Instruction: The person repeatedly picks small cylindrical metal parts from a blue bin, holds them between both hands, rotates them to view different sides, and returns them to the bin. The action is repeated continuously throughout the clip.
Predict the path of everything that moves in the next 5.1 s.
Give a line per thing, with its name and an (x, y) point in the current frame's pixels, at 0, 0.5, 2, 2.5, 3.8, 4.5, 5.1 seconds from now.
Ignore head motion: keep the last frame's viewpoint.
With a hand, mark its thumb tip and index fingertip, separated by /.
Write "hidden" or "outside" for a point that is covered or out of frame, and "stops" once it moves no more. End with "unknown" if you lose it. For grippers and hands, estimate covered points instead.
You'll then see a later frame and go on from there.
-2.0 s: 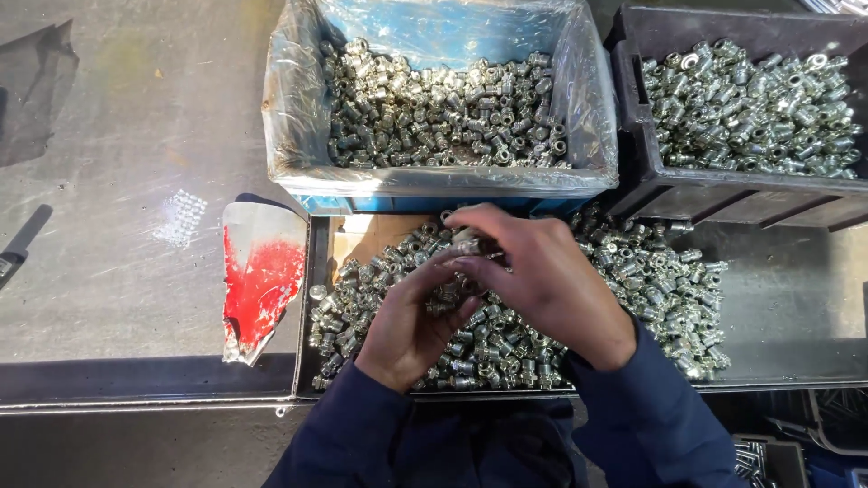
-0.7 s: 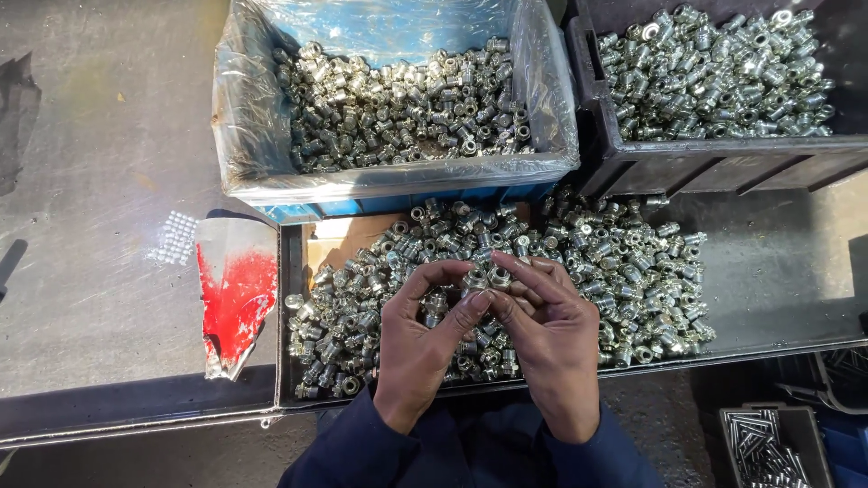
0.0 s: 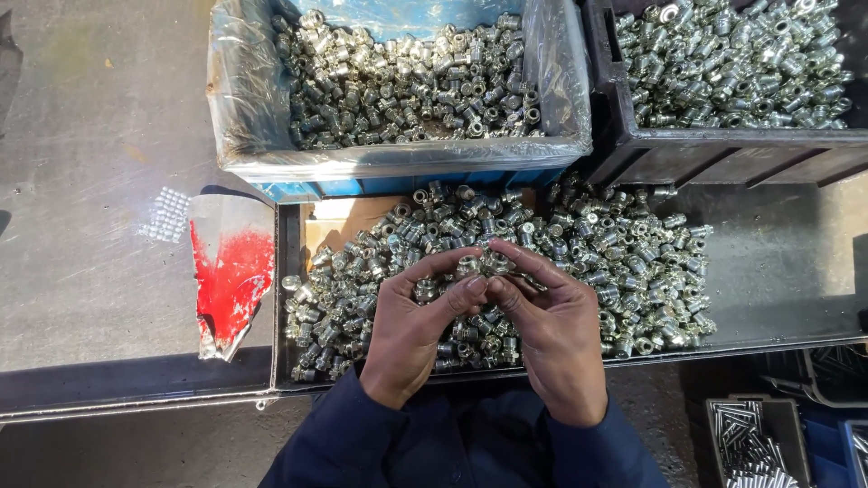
silver metal fitting: hidden hidden hidden hidden (480, 297) (469, 283) (471, 278)
silver metal fitting: (426, 289) (417, 290) hidden (435, 308) (448, 308) (433, 296) (422, 299)
left hand: (481, 287)/(482, 254) (461, 277)/(472, 245) (464, 270)/(475, 245) (442, 277)/(458, 244) (502, 318)/(488, 268) (472, 298)/(475, 256) (474, 294)/(473, 254)
right hand: (489, 286)/(494, 242) (501, 282)/(498, 244) (504, 273)/(493, 244) (479, 285)/(466, 249) (501, 310)/(505, 265) (502, 299)/(498, 260) (501, 298)/(503, 254)

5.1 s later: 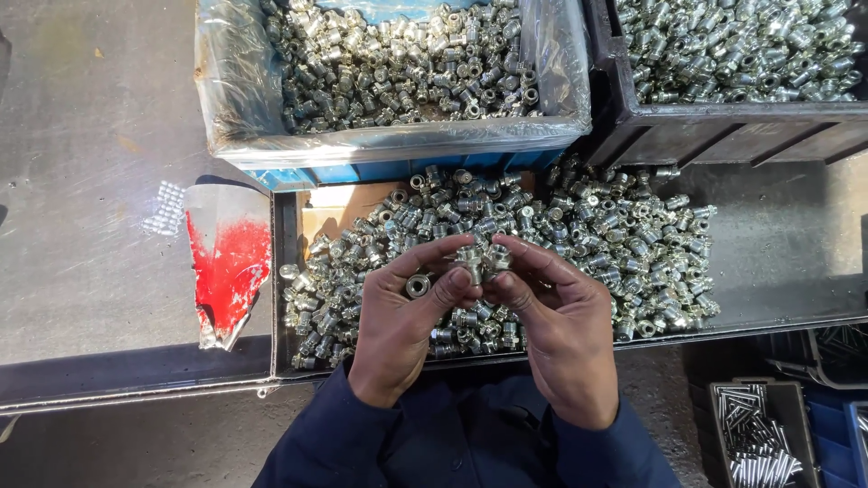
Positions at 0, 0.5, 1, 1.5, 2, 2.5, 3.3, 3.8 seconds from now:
silver metal fitting: (495, 259) (494, 257) (495, 260) (503, 240) hidden hidden hidden hidden
silver metal fitting: (418, 285) (418, 284) (417, 286) (418, 274) (446, 263) (474, 252) (485, 257) (474, 246)
left hand: (471, 279)/(470, 238) (474, 281)/(472, 237) (467, 278)/(471, 239) (460, 261)/(469, 233) (426, 229)/(431, 196) (460, 272)/(473, 236) (457, 274)/(465, 233) (458, 267)/(459, 222)
right hand: (498, 282)/(500, 238) (497, 283)/(502, 239) (505, 278)/(500, 240) (510, 259)/(507, 218) (430, 305)/(435, 253) (472, 269)/(481, 242) (494, 274)/(493, 243) (473, 271)/(478, 235)

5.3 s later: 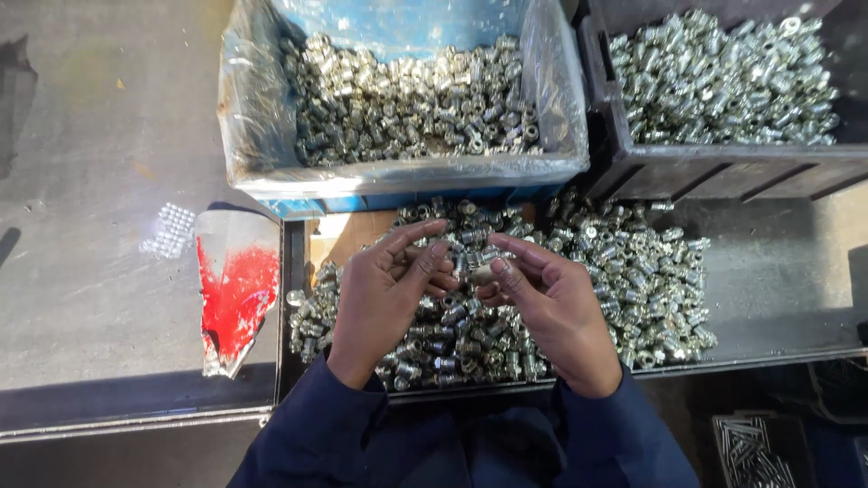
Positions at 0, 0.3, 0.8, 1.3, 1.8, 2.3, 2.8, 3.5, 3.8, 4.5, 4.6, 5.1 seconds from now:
silver metal fitting: hidden hidden hidden hidden (494, 171) (491, 279) (492, 278) (469, 272) (481, 251) (459, 278) (459, 281) (467, 277)
handful of silver metal fittings: hidden hidden hidden hidden hidden hidden (428, 133) (351, 269) (363, 299) (413, 289) (418, 293) (400, 311)
left hand: (442, 250)/(446, 225) (428, 144)/(422, 108) (424, 172)/(431, 152) (423, 175)/(429, 160) (435, 181)/(439, 165) (432, 159)/(450, 154) (460, 92)/(454, 113) (320, 243)/(349, 264) (330, 269)/(364, 294) (446, 294)/(444, 283) (451, 296)/(449, 278) (391, 270)/(420, 295)
right hand: (495, 265)/(488, 235) (482, 123)/(483, 107) (454, 158)/(437, 146) (438, 156)/(435, 156) (510, 189)/(493, 141) (500, 296)/(487, 252) (497, 302)/(484, 254) (480, 288)/(465, 249) (512, 253)/(488, 242) (468, 282)/(457, 263) (463, 290)/(458, 261) (486, 271)/(462, 261)

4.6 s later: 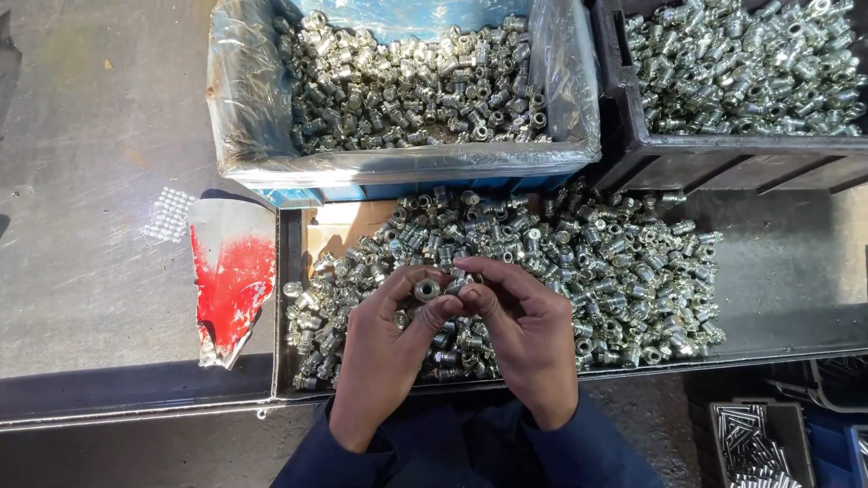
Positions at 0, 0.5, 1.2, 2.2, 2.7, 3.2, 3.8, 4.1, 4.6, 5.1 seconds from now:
silver metal fitting: (464, 283) (472, 277) (459, 315) (456, 303) (494, 290) (488, 291) (493, 276) (490, 277) (496, 278) (498, 253)
handful of silver metal fittings: (422, 296) (402, 316) (409, 312) (411, 328) hidden hidden (251, 315) (250, 323) (340, 323) (417, 311)
left hand: (456, 300)/(454, 279) (393, 272)/(423, 299) (389, 279)/(403, 317) (421, 279)/(434, 298) (307, 312)/(288, 272) (304, 305)/(290, 279) (274, 296)/(266, 289) (239, 321)/(246, 301) (337, 315)/(340, 282) (427, 300)/(436, 288)
right hand: (468, 293)/(463, 262) (492, 272)/(467, 260) (464, 330)/(445, 303) (459, 304)/(448, 291) (497, 290)/(491, 273) (482, 306)/(483, 264) (502, 297)/(494, 256) (501, 293)/(488, 254) (506, 301)/(494, 255) (520, 283)/(519, 243)

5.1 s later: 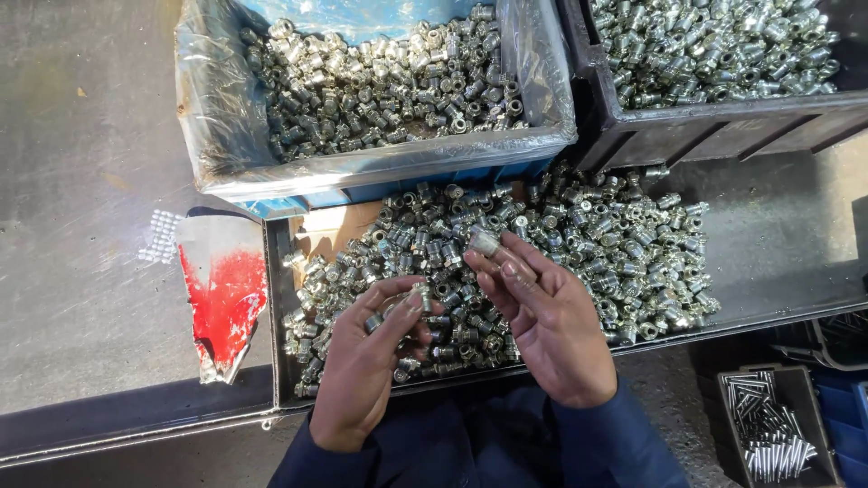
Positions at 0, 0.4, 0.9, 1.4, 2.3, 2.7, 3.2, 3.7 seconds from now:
silver metal fitting: (484, 244) (484, 279) (499, 273) (496, 278) (490, 267) (486, 269) (480, 266) hidden
handful of silver metal fittings: (410, 309) (444, 303) (461, 290) (456, 293) (443, 284) (439, 288) (438, 285) (437, 280)
left hand: (417, 297)/(427, 285) (472, 299)/(482, 271) (488, 302)/(482, 259) (465, 297)/(463, 256) (462, 290)/(464, 254) (464, 294)/(463, 257) (452, 279)/(459, 251) (445, 263)/(457, 233)
right hand: (507, 272)/(505, 232) (480, 297)/(476, 261) (488, 296)/(496, 256) (492, 300)/(493, 261) (489, 294)/(490, 246) (483, 294)/(486, 249) (490, 285)/(484, 248) (453, 296)/(462, 238)

